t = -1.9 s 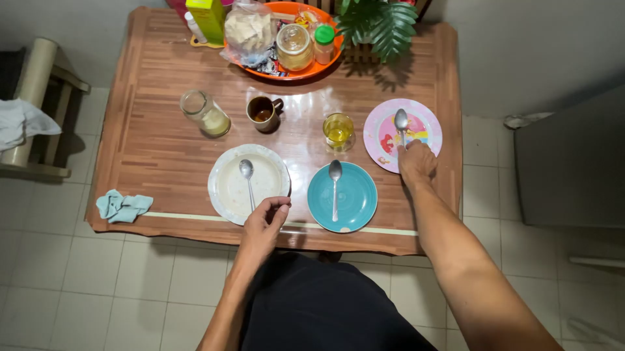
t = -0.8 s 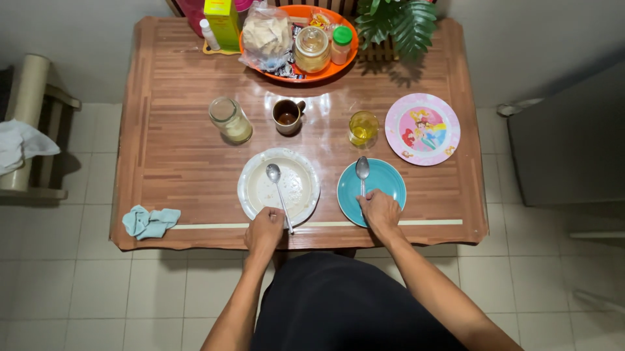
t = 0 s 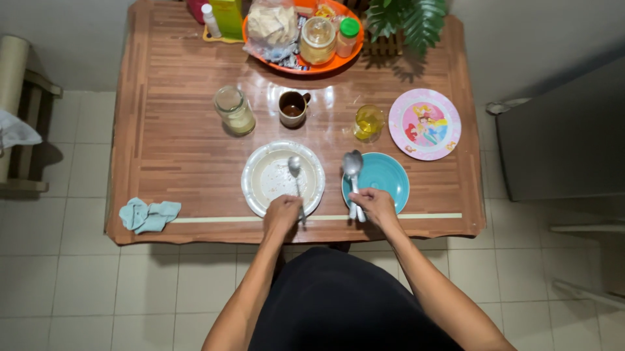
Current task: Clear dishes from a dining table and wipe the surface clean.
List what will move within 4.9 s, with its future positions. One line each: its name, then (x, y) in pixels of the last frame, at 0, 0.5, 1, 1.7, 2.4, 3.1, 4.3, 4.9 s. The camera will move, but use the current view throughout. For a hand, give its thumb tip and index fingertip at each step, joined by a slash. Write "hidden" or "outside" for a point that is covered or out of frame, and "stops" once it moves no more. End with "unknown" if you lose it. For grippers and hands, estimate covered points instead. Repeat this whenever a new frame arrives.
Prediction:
metal spoon: (353, 177) (309, 184) (295, 180) (274, 171) (344, 170) (349, 170) (402, 137) (437, 135)
metal spoon: (357, 175) (328, 176) (295, 177) (273, 168) (387, 160) (403, 155) (447, 126) (475, 125)
metal spoon: (297, 180) (300, 170) (289, 158) (277, 148) (372, 140) (380, 139) (437, 112) (456, 110)
white plate: (283, 179) (283, 179) (283, 179) (299, 185) (432, 131) (430, 123) stops
teal plate: (376, 184) (376, 184) (376, 184) (376, 184) (376, 184) (378, 191) (438, 125) (439, 125)
left hand: (300, 200)/(298, 202) (308, 201)/(304, 191) (300, 201)/(299, 194) (267, 189)/(270, 179) (364, 186)/(363, 178) (375, 183)/(373, 176) (421, 147)/(421, 145) (450, 141)/(445, 134)
right hand: (351, 196)/(354, 196) (313, 202)/(313, 204) (304, 200)/(298, 195) (322, 204)/(322, 205) (449, 159)/(449, 159) (413, 189)/(412, 196) (463, 140)/(460, 143) (478, 136)/(472, 148)

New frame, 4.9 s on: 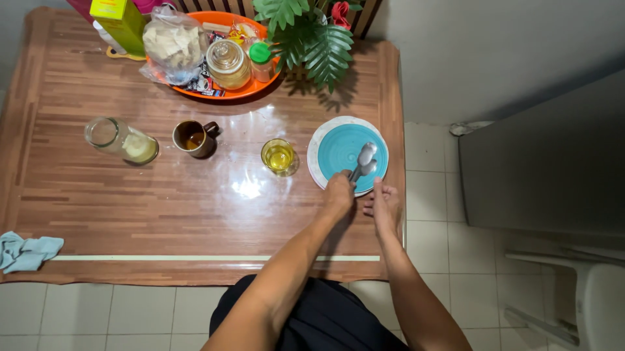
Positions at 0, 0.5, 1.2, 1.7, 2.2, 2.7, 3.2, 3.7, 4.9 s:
metal spoon: (360, 166) (368, 166) (355, 190) stops
metal spoon: (344, 153) (362, 152) (340, 157) hidden hidden hidden hidden hidden hidden
brown mug: (193, 138) (193, 138) (197, 144) (261, 154) (342, 160) (345, 159) (334, 163) stops
yellow drinking glass: (278, 157) (278, 157) (280, 160) (338, 142) (358, 131) (358, 134) (346, 131) (337, 136) (337, 136)
tall clear glass jar: (121, 140) (121, 140) (121, 140) (121, 140) (121, 140) (121, 140) (121, 140) (104, 140) (286, 210)
left hand: (352, 182)/(349, 173) (351, 188)/(357, 171) (208, 152)/(160, 126) (264, 159)/(248, 129) (339, 174)/(336, 137) (348, 178)/(329, 135) (289, 180)/(262, 152) (102, 139)/(27, 138) (256, 238)/(239, 187)
right hand: (378, 179)/(377, 189) (367, 181)/(374, 181) (251, 168)/(273, 127) (315, 144)/(340, 116) (348, 138)/(359, 99) (351, 132)/(361, 103) (339, 137)/(350, 120) (246, 187)/(252, 174) (255, 221)/(292, 200)

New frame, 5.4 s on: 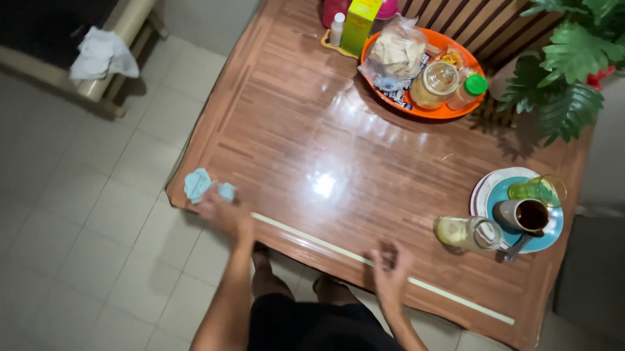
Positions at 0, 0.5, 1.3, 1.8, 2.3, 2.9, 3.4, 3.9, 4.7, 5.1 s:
light blue cloth: (206, 186) (325, 187) (484, 165) (451, 163) (353, 149) (436, 187) (479, 194) (436, 177) (392, 136) (426, 146)
left hand: (237, 192)/(215, 184) (312, 206)/(317, 189) (358, 187)/(360, 180) (366, 175)/(367, 171) (347, 168)/(348, 165) (367, 181)/(368, 177) (366, 179)/(367, 176) (373, 173)/(374, 170) (376, 174)/(378, 170) (331, 173)/(332, 171)
right hand: (375, 253)/(390, 240) (331, 185)/(324, 180) (486, 164)/(490, 156) (471, 161)/(479, 156) (372, 138)/(367, 134) (435, 177)/(443, 171) (475, 178)/(498, 178) (455, 161)/(465, 156) (400, 142)/(403, 129) (415, 131)/(425, 119)

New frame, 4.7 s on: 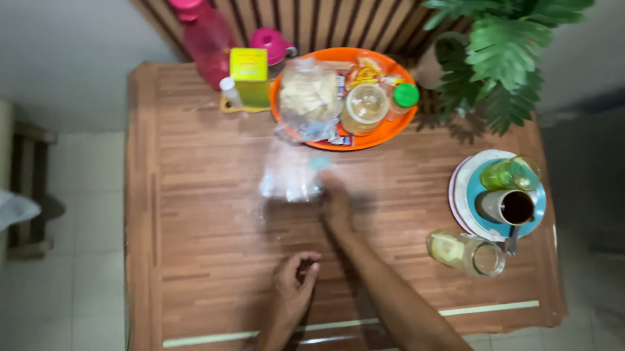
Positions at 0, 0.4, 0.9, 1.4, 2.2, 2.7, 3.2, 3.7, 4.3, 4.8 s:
light blue cloth: (320, 168) (345, 178) (185, 202) (161, 127) (133, 91) (122, 62) (99, 202) (113, 190) (349, 237) (357, 286)
left hand: (314, 264)/(314, 256) (265, 292)/(267, 283) (192, 291)/(196, 284) (167, 279)/(168, 273) (155, 276)/(158, 269) (163, 284)/(166, 278) (119, 274)/(124, 268) (117, 297)/(123, 290) (174, 308)/(181, 301) (199, 330)/(203, 319)
right hand: (328, 190)/(323, 177) (334, 185)/(338, 168) (209, 206)/(197, 202) (170, 142)/(164, 131) (137, 109)/(130, 92) (142, 77)/(118, 49) (126, 206)/(95, 210) (123, 195)/(123, 199) (353, 236)/(340, 241) (369, 301)/(371, 277)

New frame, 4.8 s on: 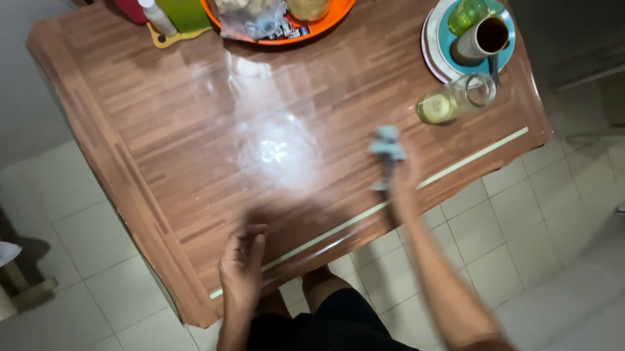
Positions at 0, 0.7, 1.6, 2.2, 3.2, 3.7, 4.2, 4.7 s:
tall clear glass jar: (456, 99) (456, 99) (456, 99) (456, 99) (456, 99) (456, 99) (456, 99) (467, 108)
light blue cloth: (387, 151) (338, 202) (379, 181) (249, 195) (409, 160) (328, 159) (345, 172) (345, 172)
left hand: (260, 239)/(260, 229) (195, 312)/(199, 300) (156, 331)/(163, 319) (208, 266)/(212, 258) (259, 217)/(259, 205) (440, 123)/(426, 92) (432, 65)/(415, 57) (441, 46)/(423, 54)
right hand: (403, 156)/(396, 139) (344, 233)/(345, 204) (371, 187)/(383, 171) (248, 189)/(233, 178) (424, 161)/(428, 142) (363, 158)/(363, 132) (491, 115)/(538, 62) (472, 111)/(506, 69)

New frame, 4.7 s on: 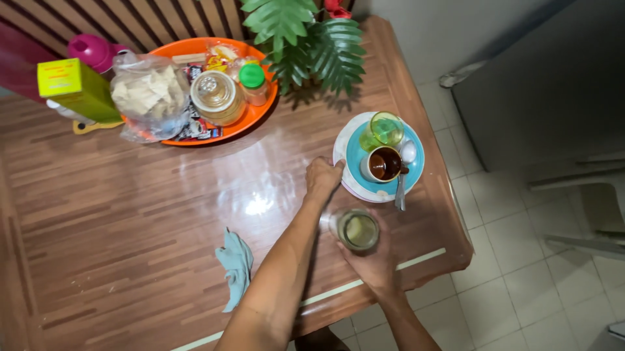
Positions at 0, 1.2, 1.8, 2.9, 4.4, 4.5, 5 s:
metal spoon: (403, 174) (175, 206) (120, 188) stops
metal spoon: hidden (165, 192) (107, 176) (107, 176) (107, 176) (107, 176) hidden
white plate: (377, 156) (142, 204) (106, 190) stops
teal plate: (385, 156) (143, 204) (107, 188) stops
pink princess plate: (375, 160) hidden hidden (118, 194) stops
brown mug: (382, 165) (124, 221) (75, 207) stops
yellow drinking glass: (382, 132) (123, 180) (73, 168) stops
tall clear glass jar: (355, 229) (225, 182) (177, 164) stops
light blue cloth: (235, 267) (235, 267) (235, 267) hidden (297, 215) (261, 229) (458, 236)
left hand: (343, 161)/(331, 163) (95, 229)/(104, 231) (49, 247)/(47, 246) (272, 277)/(271, 269) (283, 291)/(281, 282) (294, 289)/(292, 279) (322, 293)/(320, 285)
right hand: (340, 243)/(374, 208) (195, 207)/(221, 163) (160, 237)/(179, 208) (292, 177)/(293, 157) (302, 229)/(299, 210) (278, 238)/(272, 218) (471, 238)/(475, 226)

